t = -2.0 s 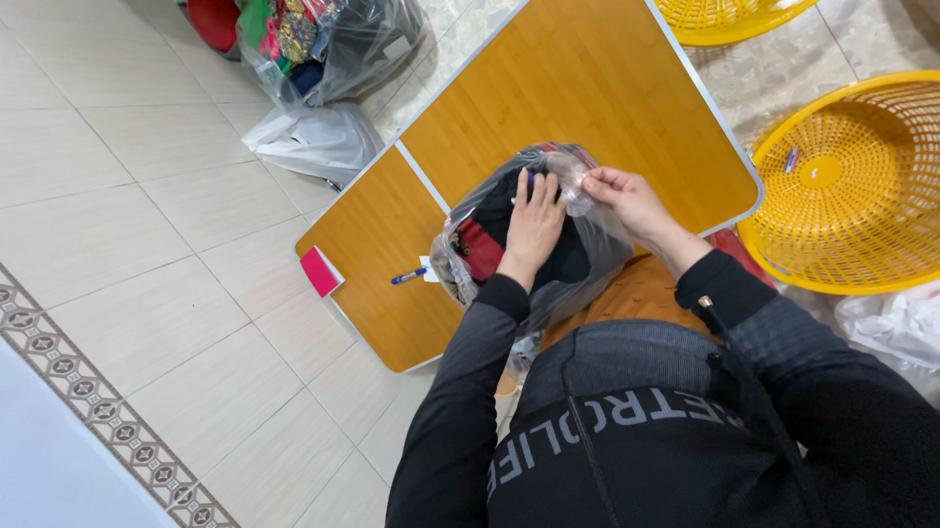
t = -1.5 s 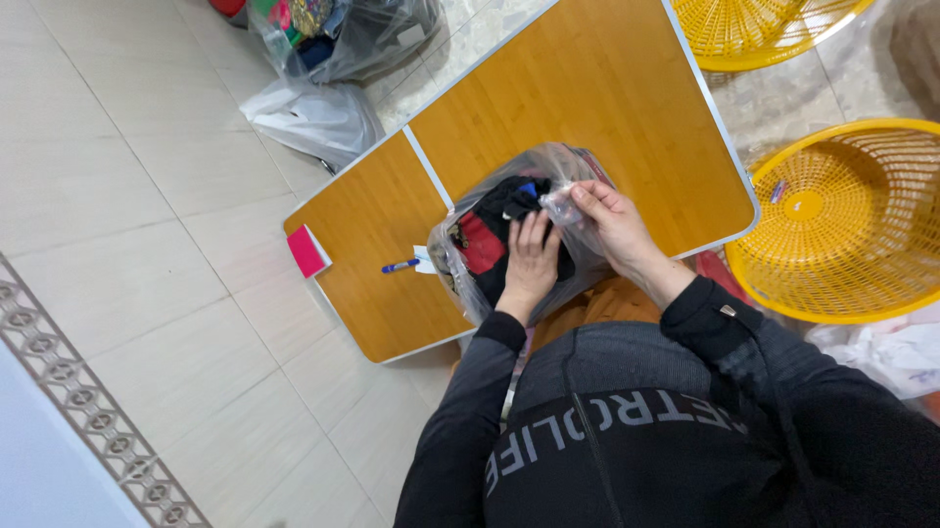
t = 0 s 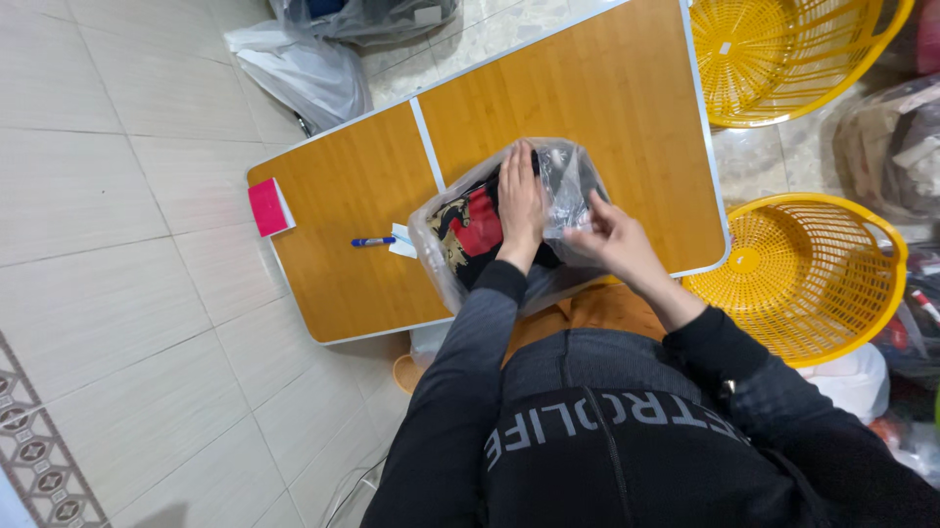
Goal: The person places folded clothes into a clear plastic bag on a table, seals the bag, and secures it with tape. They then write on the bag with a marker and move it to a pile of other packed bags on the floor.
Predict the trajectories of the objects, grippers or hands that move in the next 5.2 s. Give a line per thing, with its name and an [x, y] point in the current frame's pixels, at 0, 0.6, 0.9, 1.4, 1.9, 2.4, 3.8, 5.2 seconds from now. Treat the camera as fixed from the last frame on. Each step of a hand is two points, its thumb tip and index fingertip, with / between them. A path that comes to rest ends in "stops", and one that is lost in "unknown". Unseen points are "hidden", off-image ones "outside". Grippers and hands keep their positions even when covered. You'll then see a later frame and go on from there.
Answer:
clear plastic bag of dark folded clothes: [510, 227] [500, 235] [494, 246] [481, 264] [463, 266] [475, 237] [463, 242] [491, 238]
left hand: [540, 178]/[523, 145] [541, 211]/[543, 169] [431, 264]/[407, 258] [401, 284]/[406, 274] [409, 268]/[412, 274] [412, 275]/[408, 284] [416, 276]/[386, 265] [504, 285]/[469, 210]
right hand: [569, 230]/[591, 193] [568, 264]/[564, 253] [563, 228]/[553, 215] [581, 247]/[571, 235] [481, 277]/[479, 239] [443, 237]/[428, 208] [551, 251]/[571, 202] [551, 277]/[561, 238]

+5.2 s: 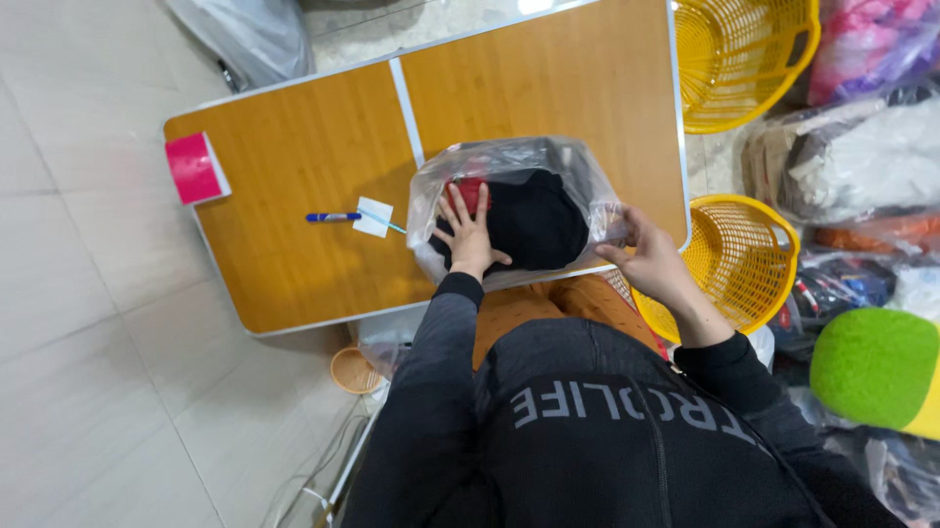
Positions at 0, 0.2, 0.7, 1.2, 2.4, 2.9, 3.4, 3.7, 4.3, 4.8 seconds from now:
clear plastic bag of dark folded clothes: [514, 210] [514, 214] [506, 229] [505, 229] [508, 228] [510, 227] [504, 226] [506, 226] stops
left hand: [509, 263]/[480, 181] [505, 260]/[484, 187] [487, 255]/[481, 250] [497, 268]/[494, 261] [515, 228]/[514, 216] [505, 252]/[517, 251] [520, 236]/[516, 223] [517, 241]/[518, 224] [522, 217]/[508, 209] [512, 249]/[517, 238]
right hand: [598, 247]/[606, 208] [601, 241]/[607, 220] [539, 242]/[535, 232] [537, 258]/[544, 234] [515, 230]/[521, 215] [517, 220]/[528, 210] [507, 215]/[514, 214] [517, 205]/[525, 204] [523, 245]/[535, 233] [531, 239]/[527, 232]

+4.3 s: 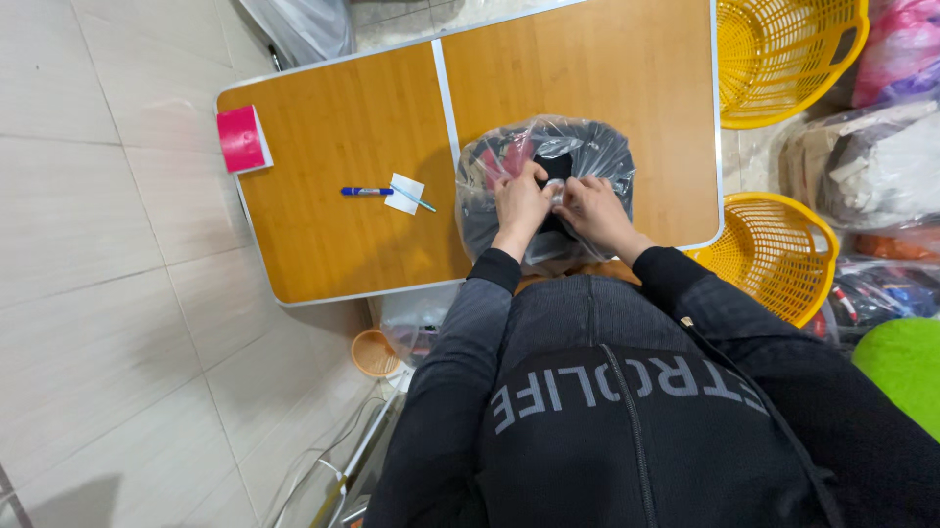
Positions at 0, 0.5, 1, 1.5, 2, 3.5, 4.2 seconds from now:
clear plastic bag of dark folded clothes: [545, 191] [548, 191] [547, 190] [545, 191] [553, 194] [559, 171] [550, 159]
left hand: [556, 184]/[542, 178] [544, 215]/[550, 205] [561, 226]/[542, 231] [566, 210]/[554, 216] [564, 230]/[548, 221] [480, 199]/[457, 167] [544, 186]/[537, 172]
right hand: [555, 212]/[569, 200] [564, 207]/[561, 200] [568, 206]/[569, 201] [571, 196]/[572, 199] [560, 228]/[564, 201] [619, 124]/[616, 103] [547, 165]/[539, 133]

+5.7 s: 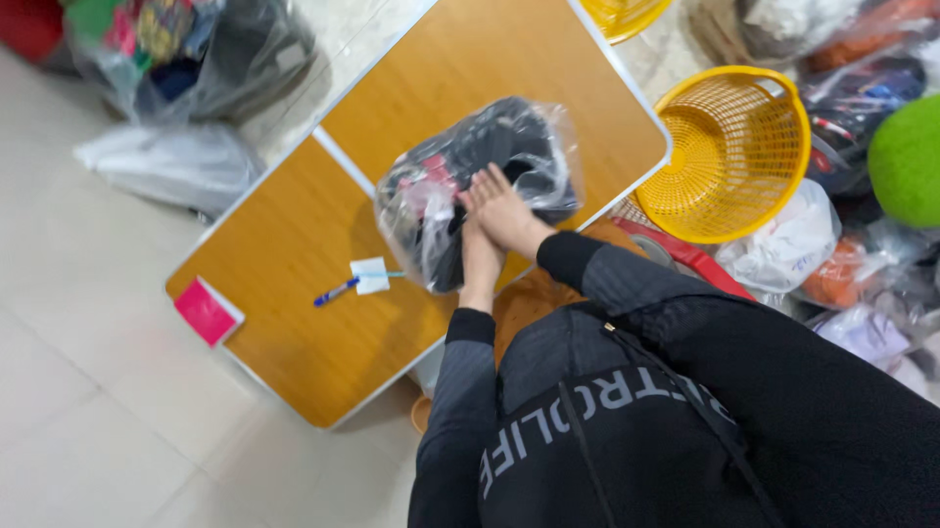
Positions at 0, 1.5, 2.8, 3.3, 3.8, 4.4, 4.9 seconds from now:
clear plastic bag of dark folded clothes: [473, 191] [393, 193] stops
left hand: [499, 223]/[474, 191] [682, 137]/[672, 71] [842, 98]/[844, 23] [846, 91]/[852, 19] [878, 6]/outside outside outside
right hand: [482, 213]/[470, 186] [707, 167]/[729, 94] [842, 138]/[880, 78] [861, 133]/[900, 77] [867, 86]/[910, 35] outside outside

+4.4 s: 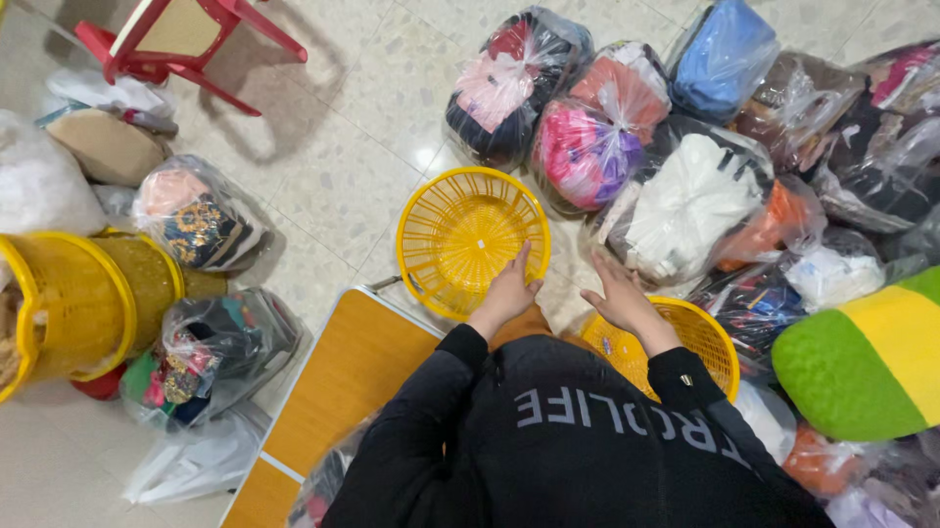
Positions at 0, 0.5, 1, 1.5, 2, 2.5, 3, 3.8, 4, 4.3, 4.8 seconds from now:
left hand: [540, 286]/[523, 243] [538, 258]/[516, 212] [511, 238]/[480, 203] [376, 161]/[346, 133] [299, 59]/[280, 39] outside outside outside outside outside outside
right hand: [583, 296]/[596, 254] [586, 288]/[584, 244] [556, 219]/[549, 178] [447, 186]/[439, 158] [357, 75]/[357, 37] outside outside outside outside outside outside

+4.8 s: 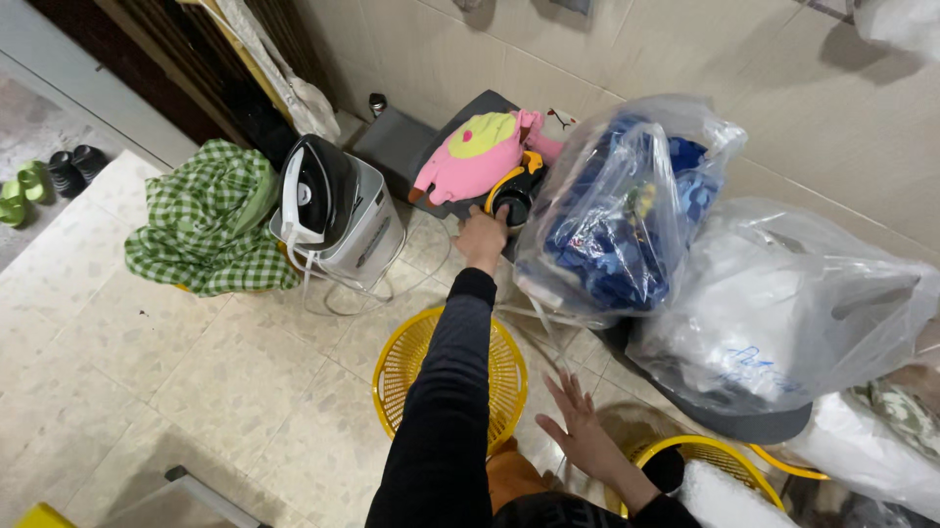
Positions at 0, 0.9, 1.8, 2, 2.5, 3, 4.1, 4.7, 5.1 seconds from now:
yellow and black tape dispenser: [513, 192] [486, 386] outside outside outside outside outside outside outside
left hand: [505, 209]/[475, 210] [471, 415]/[456, 418] outside outside outside outside outside outside outside
right hand: [540, 420]/[548, 376] [511, 406]/[507, 372] outside outside outside outside unknown

